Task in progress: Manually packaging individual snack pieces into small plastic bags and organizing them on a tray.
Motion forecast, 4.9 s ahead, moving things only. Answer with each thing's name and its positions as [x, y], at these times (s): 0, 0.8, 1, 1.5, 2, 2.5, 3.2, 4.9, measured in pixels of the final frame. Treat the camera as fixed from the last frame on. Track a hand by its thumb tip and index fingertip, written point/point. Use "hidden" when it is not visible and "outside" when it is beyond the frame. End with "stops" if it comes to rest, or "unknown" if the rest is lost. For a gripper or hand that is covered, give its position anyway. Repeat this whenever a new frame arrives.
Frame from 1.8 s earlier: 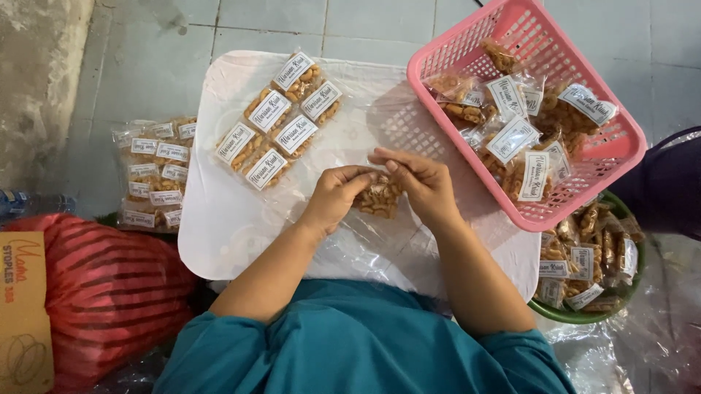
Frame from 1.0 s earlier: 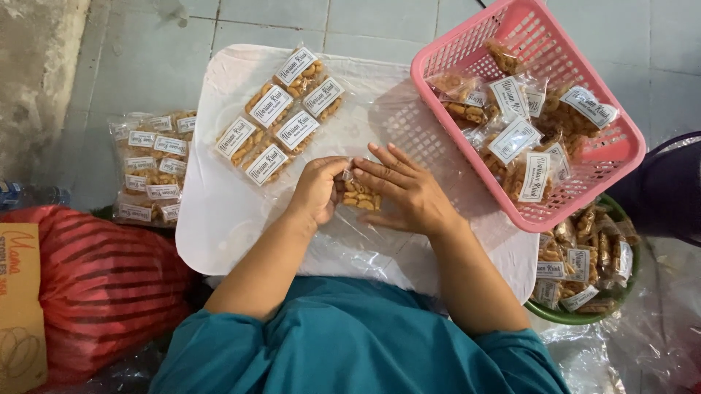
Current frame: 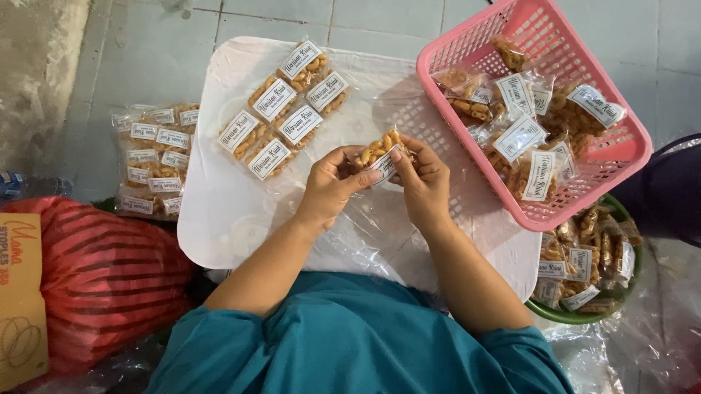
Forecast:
small labeled snack packet: [379, 159] [375, 220] [406, 218] [422, 227] [384, 218] [371, 220] [305, 176] hidden
left hand: [381, 173]/[371, 154] [366, 204]/[377, 172] [367, 193]/[371, 171] [379, 212]/[381, 179] [373, 195]/[382, 168] [375, 196]/[386, 169] [378, 197]/[387, 163] [338, 174]/[329, 131]
right hand: [394, 154]/[397, 137] [388, 217]/[378, 199] [414, 216]/[410, 200] [437, 234]/[428, 232] [407, 233]/[393, 228] [400, 227]/[384, 227] [345, 205]/[338, 198] [510, 142]/[508, 145]

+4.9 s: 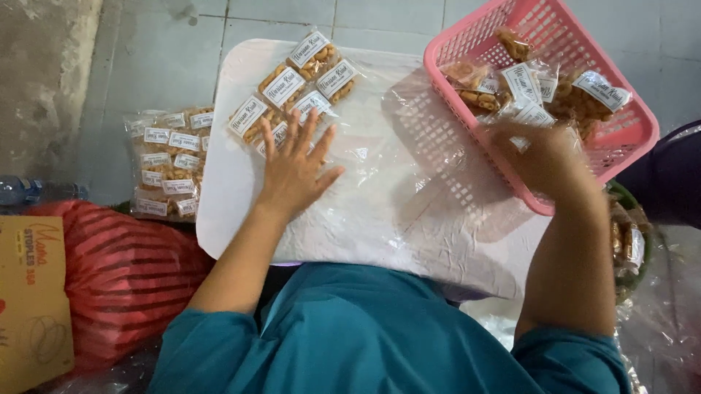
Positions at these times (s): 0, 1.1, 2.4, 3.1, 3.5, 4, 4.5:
small labeled snack packet: [471, 77] [471, 77] [479, 67] [368, 147] [394, 156] [388, 149] [386, 161]
small labeled snack packet: [528, 118] [531, 63] hidden [552, 83] stops
left hand: [341, 167]/[330, 126] [346, 174]/[335, 134] [358, 166]/[351, 134] [406, 159]/[367, 136] [407, 163]/[392, 143] [397, 152]/[384, 138] [396, 151]/[390, 147]
right hand: [510, 127]/[508, 130] [540, 73]/[549, 59] [505, 76]/[494, 61] [436, 134]/[448, 74] [409, 140]/[406, 135] [386, 163]/[401, 135] [389, 164]/[394, 148]

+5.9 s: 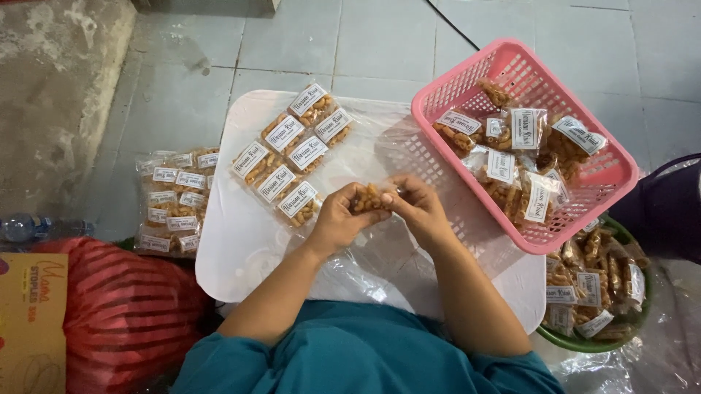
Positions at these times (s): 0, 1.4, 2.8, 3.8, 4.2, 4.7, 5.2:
small labeled snack packet: [371, 200] [370, 193] [374, 210] [382, 218] [375, 207] [385, 205] [394, 201]
left hand: [385, 216]/[368, 207] [370, 189]/[362, 193] [389, 223]/[376, 219] [392, 236]/[373, 239] [386, 224]/[377, 229] [395, 235]/[382, 207] [390, 225]/[370, 177]
right hand: [379, 197]/[383, 190] [377, 196]/[378, 184] [377, 213]/[378, 190] [388, 197]/[385, 208] [386, 192]/[370, 186] [397, 186]/[388, 179] [417, 166]/[406, 168]

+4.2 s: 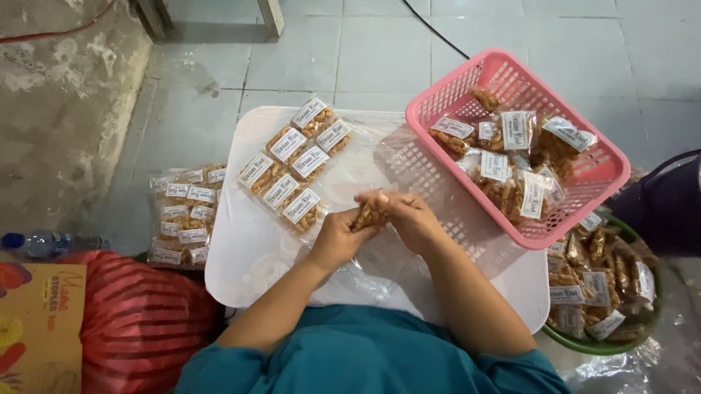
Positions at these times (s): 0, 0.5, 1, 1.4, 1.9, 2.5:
small labeled snack packet: [370, 214] [380, 212] [388, 208] [374, 211] [353, 215] [371, 202]
left hand: [381, 230]/[372, 236] [390, 240]/[377, 215] [384, 230]/[363, 186] [371, 217]/[356, 164] [341, 199]/[354, 155] [365, 200]/[357, 187]
right hand: [380, 200]/[365, 195] [390, 194]/[381, 188] [408, 174]/[398, 177] [399, 241]/[359, 172] [347, 232]/[377, 168] [364, 208]/[389, 163]

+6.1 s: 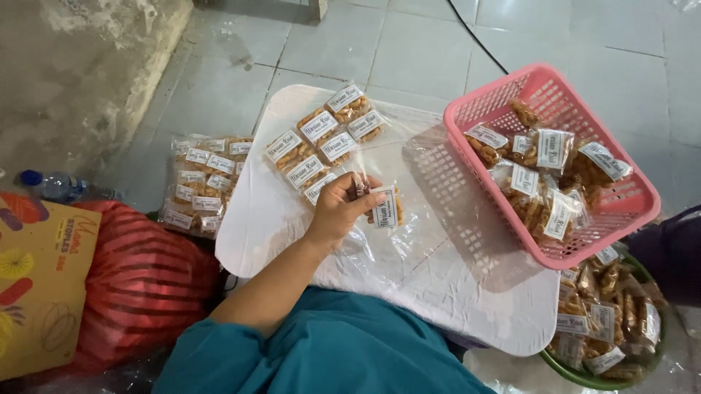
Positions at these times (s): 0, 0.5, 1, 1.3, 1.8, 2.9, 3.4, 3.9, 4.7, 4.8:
small labeled snack packet: [384, 207] [384, 207] [389, 211] [400, 204] [395, 195] [361, 204] [393, 196] [389, 218] [393, 213] [394, 214]
left hand: [383, 196]/[377, 189] [383, 196]/[377, 189] [387, 201]/[382, 194] [393, 195]/[388, 184] [397, 199]/[391, 168] [362, 182]/[370, 186] [366, 186]/[377, 192] [393, 229]/[390, 209] [386, 219]/[378, 204] [388, 222]/[380, 206]

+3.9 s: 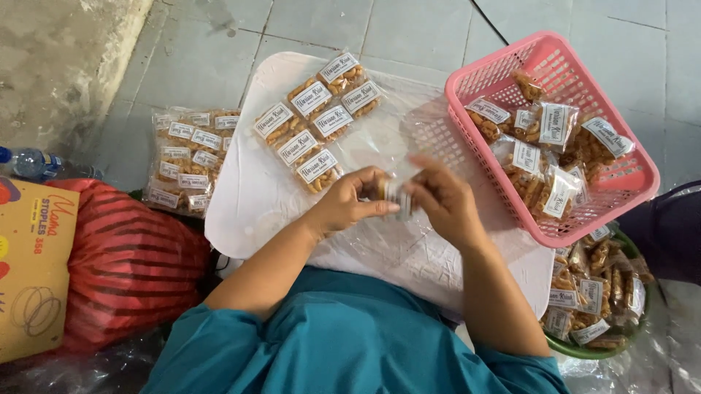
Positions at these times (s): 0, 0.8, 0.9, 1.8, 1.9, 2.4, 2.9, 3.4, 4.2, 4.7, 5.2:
small labeled snack packet: [393, 198] [397, 193] [398, 193] [446, 233] [437, 232] [390, 186] [356, 153] [360, 150] [357, 151] [357, 151] hidden
small labeled snack packet: [525, 163] [525, 163] [525, 163] [525, 163] [525, 163] [525, 163] [525, 163] [525, 163] [519, 161] [538, 139] [530, 147]
left hand: [396, 209]/[393, 187] [387, 197]/[379, 181] [390, 200]/[381, 183] [404, 218]/[411, 189] [403, 214]/[412, 188] [408, 205]/[417, 179] [407, 203]/[420, 173] [369, 161]/[366, 132] [363, 168]/[368, 137] [364, 171]/[369, 137] [383, 177]/[384, 144]
right hand: [407, 187]/[411, 157] [397, 213]/[390, 207] [401, 214]/[394, 209] [457, 248]/[454, 251] [449, 247]/[446, 248] [400, 202]/[403, 208] [371, 201]/[373, 174] [355, 199]/[356, 172] [517, 182]/[510, 158] [558, 151]/[556, 139] [563, 155]/[567, 141]

